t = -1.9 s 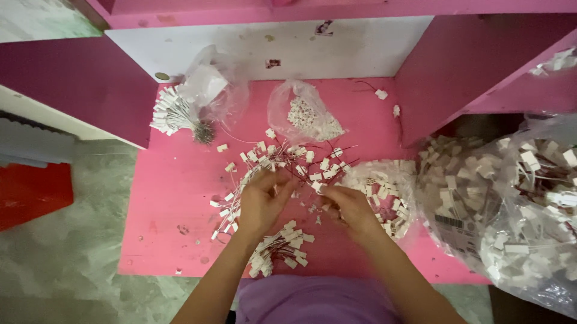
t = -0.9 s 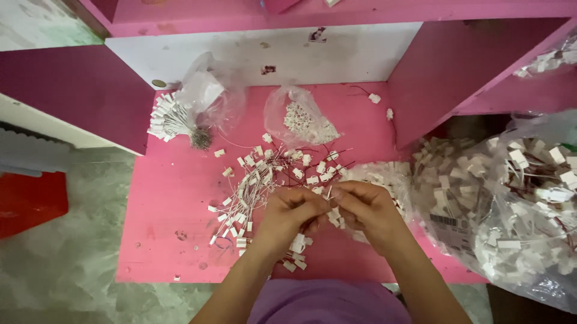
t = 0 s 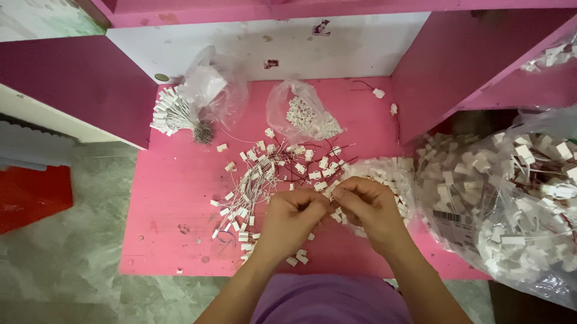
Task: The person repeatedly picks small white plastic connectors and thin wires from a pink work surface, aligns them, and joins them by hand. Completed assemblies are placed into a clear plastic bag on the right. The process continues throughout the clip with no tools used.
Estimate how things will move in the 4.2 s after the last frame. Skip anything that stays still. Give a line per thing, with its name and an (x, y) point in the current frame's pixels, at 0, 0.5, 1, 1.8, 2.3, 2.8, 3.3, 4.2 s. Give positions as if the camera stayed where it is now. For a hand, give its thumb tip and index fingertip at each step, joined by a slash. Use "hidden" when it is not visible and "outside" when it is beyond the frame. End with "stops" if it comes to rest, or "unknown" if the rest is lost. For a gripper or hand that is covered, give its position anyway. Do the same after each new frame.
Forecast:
white connector with red wires: hidden hidden (293, 246) (283, 247) (285, 252) (286, 254) (291, 255) (316, 214)
left hand: (323, 203)/(331, 208) (314, 205)/(320, 204) (314, 203)/(322, 212) (310, 209)/(313, 217) (317, 218)/(319, 226) (318, 218)/(318, 228) (320, 209)/(324, 220) (306, 203)/(300, 197)
right hand: (339, 194)/(335, 198) (336, 191)/(330, 193) (335, 195)/(328, 199) (339, 207)/(333, 192) (344, 213)/(335, 199) (347, 209)/(339, 198) (337, 214)/(329, 204) (356, 204)/(348, 200)

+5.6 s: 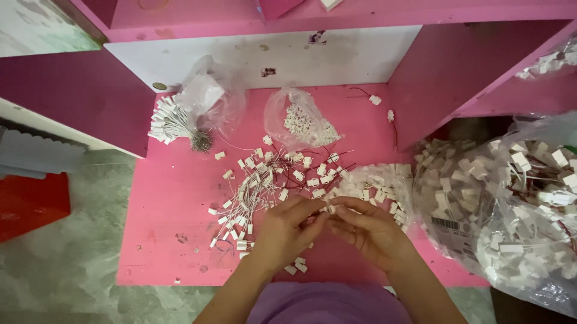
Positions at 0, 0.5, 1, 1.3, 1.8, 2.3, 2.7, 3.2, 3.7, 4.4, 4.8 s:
white connector with red wires: hidden hidden hidden (298, 225) (306, 239) (304, 260) (302, 279) hidden hidden hidden hidden
white plug with white wires: hidden hidden hidden hidden (230, 226) (263, 217) (269, 203) (275, 208) (291, 245) (306, 219) (311, 217)
left hand: (323, 221)/(324, 203) (327, 216)/(327, 204) (323, 216)/(326, 203) (264, 201)/(269, 191) (223, 222)/(219, 222) (266, 208)/(272, 210) (252, 202)/(264, 198) (259, 187)/(273, 183) (304, 225)/(311, 232) (306, 217)/(308, 221) (303, 224)/(305, 232)
right hand: (346, 209)/(334, 202) (346, 204)/(335, 201) (337, 207)/(326, 203) (345, 208)/(339, 203) (348, 201)/(342, 206) (277, 219)/(274, 225) (290, 219)/(280, 225) (290, 229)/(287, 234) (321, 199)/(325, 215) (317, 200)/(318, 210) (332, 197)/(324, 203)

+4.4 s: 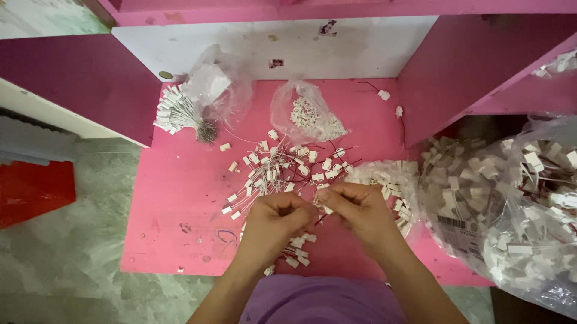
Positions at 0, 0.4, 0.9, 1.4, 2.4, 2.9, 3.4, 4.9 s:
white plug with white wires: (311, 214) (316, 212) hidden hidden (317, 228) (313, 222) (321, 216) hidden
bundle of wired connector assemblies: (290, 252) (290, 252) (290, 252) (290, 252) (290, 252) (290, 252) (290, 252) (279, 247)
left hand: (311, 211)/(313, 216) (308, 218)/(309, 227) (313, 215)/(310, 224) (316, 211)/(313, 220) (309, 197)/(305, 191) (324, 193)/(327, 196) (328, 197)/(330, 191) (294, 248)/(293, 236)
right hand: (323, 195)/(323, 205) (338, 193)/(329, 198) (322, 203)/(316, 201) (327, 198)/(320, 197) (339, 206)/(334, 208) (332, 200)/(325, 204) (339, 197)/(330, 199) (319, 238)/(317, 229)

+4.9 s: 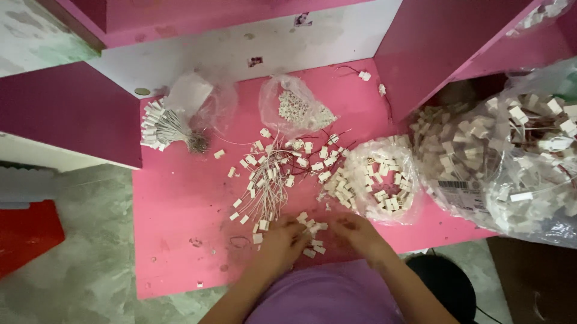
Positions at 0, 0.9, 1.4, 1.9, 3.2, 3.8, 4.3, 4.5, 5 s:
bundle of wired connector assemblies: (296, 239) (308, 229) (426, 212) (501, 116) (563, 114) stops
clear bag of white connector housings: (373, 180) (373, 180) (373, 180) (373, 180) (391, 166) (388, 165) (394, 171) (394, 177) (386, 175)
left hand: (308, 239)/(304, 228) (316, 233)/(306, 201) (308, 194)/(299, 165) (359, 193)/(359, 188) (363, 170)/(342, 187) (371, 183)/(367, 190) (387, 204)/(383, 205) (353, 182)/(349, 184) (286, 173)/(282, 164)
right hand: (330, 225)/(326, 217) (320, 235)/(315, 222) (419, 189)/(416, 182) (511, 136)/(537, 83) (410, 200)/(428, 198) (379, 183)/(384, 157) (386, 207)/(384, 176) (380, 193)/(377, 173) (392, 185)/(388, 170)

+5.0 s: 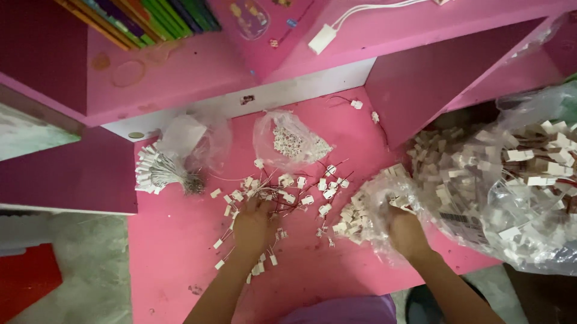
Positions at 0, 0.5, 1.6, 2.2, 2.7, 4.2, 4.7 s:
handful of white connector housings: (401, 204) (422, 229) (351, 257) (347, 263) (348, 257) (348, 284) (347, 293)
white connector with red wires: hidden (276, 214) (305, 294) (289, 290) hidden (277, 297) (269, 301)
left hand: (276, 216)/(271, 207) (274, 208)/(273, 208) (311, 240)/(320, 244) (319, 258)/(326, 264) (311, 260)/(318, 260) (316, 262)/(319, 267) (310, 274)/(311, 284)
right hand: (386, 220)/(380, 204) (423, 203)/(413, 206) (335, 234)/(325, 239) (330, 238)/(328, 244) (349, 232)/(328, 231) (328, 262)/(331, 263) (325, 270)/(328, 273)

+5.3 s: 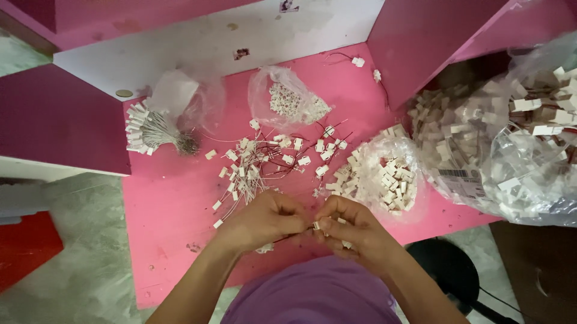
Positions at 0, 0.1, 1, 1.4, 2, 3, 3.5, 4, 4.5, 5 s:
handful of white connector housings: (345, 241) (347, 241) (363, 222) (355, 214) (348, 218) (342, 200) stops
white connector with red wires: (265, 248) (267, 246) (314, 221) (312, 214) (312, 227) hidden hidden hidden hidden hidden
left hand: (304, 225)/(305, 235) (305, 223)/(303, 235) (321, 175)/(316, 171) (320, 175)/(315, 173) (314, 189)/(316, 180) (322, 182)/(320, 171) (321, 187)/(321, 170) (320, 190)/(325, 175) (317, 192)/(318, 180) (318, 195)/(323, 180)
right hand: (324, 222)/(326, 223) (325, 220)/(326, 222) (354, 203)/(350, 206) (345, 197)/(339, 199) (339, 199)/(332, 203) (335, 180)/(328, 182) (334, 183)/(329, 187) (332, 188)/(328, 189) (336, 183)/(329, 187) (336, 180)/(337, 188)

